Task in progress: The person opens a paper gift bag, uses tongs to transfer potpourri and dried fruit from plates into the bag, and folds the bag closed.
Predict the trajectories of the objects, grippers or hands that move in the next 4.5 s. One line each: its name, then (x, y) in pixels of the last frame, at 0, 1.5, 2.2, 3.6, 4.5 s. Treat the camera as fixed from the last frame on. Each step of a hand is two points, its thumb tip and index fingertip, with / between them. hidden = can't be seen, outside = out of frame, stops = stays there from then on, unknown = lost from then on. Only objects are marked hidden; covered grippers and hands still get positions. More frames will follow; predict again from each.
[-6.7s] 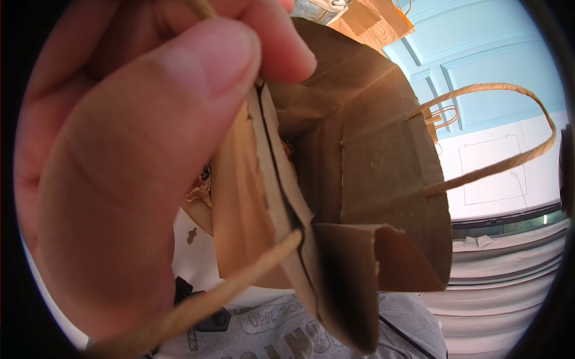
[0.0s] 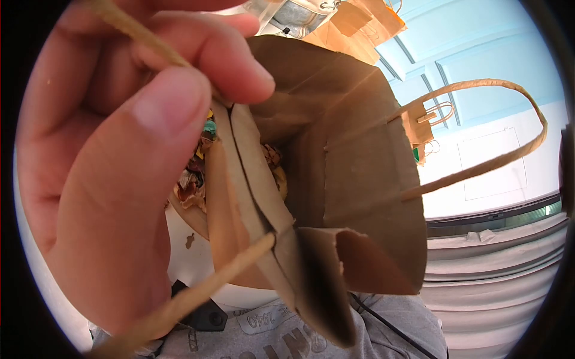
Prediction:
brown paper gift bag with twisted handles: (313, 178) (338, 166) (330, 172) (321, 173) (318, 176)
left hand: (87, 112)/outside (143, 114)/outside (117, 93)/outside (97, 112)/outside (83, 105)/(158, 1)
right hand: (275, 173)/(267, 145) (284, 166)/(287, 135) (281, 169)/(267, 130) (274, 168)/(266, 134) (270, 168)/(259, 131)

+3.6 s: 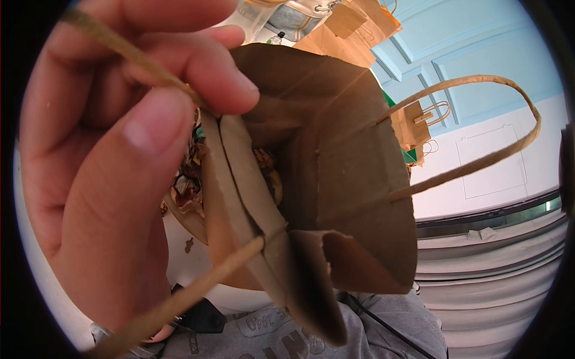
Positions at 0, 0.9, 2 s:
left hand: (95, 128)/(151, 9) (82, 122)/(148, 17) (75, 121)/(142, 17)

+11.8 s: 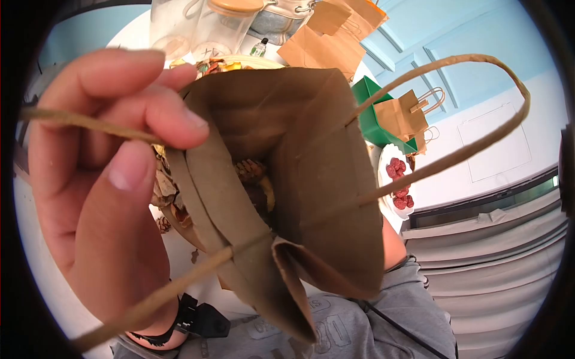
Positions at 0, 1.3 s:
brown paper gift bag with twisted handles: (277, 187) (288, 183)
left hand: (103, 176)/(115, 70) (141, 169)/(149, 72)

